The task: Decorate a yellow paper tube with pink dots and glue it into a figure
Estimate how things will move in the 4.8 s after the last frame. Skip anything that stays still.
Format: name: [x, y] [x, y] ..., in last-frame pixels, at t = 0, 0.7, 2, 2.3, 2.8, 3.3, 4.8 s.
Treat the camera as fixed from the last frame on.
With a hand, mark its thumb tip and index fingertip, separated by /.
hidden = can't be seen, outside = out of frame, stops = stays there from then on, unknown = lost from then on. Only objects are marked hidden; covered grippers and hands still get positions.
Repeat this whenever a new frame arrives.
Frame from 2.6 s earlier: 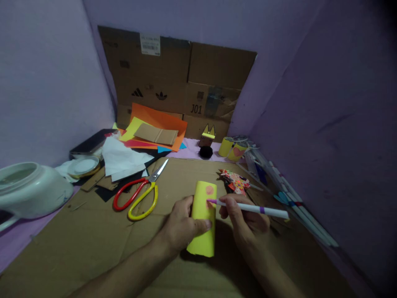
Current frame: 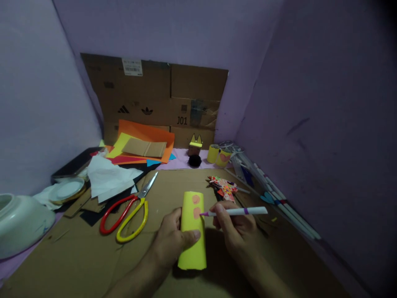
yellow paper tube with pink dots: [193, 228] [193, 229] [201, 221] [193, 214] stops
white marker with pink tip: [234, 212] [234, 213] [229, 204] [250, 210] [243, 232] [239, 236] [235, 234]
left hand: [204, 235]/[199, 216] [204, 235]/[199, 217] [219, 254]/[206, 232] [207, 239]/[197, 223] [208, 238]/[200, 223] [206, 242]/[202, 224] [207, 242]/[201, 225]
right hand: [217, 207]/[211, 217] [215, 210]/[209, 218] [216, 194]/[213, 186] [237, 196]/[223, 203] [220, 220]/[216, 225] [218, 224]/[212, 228] [213, 223]/[210, 232]

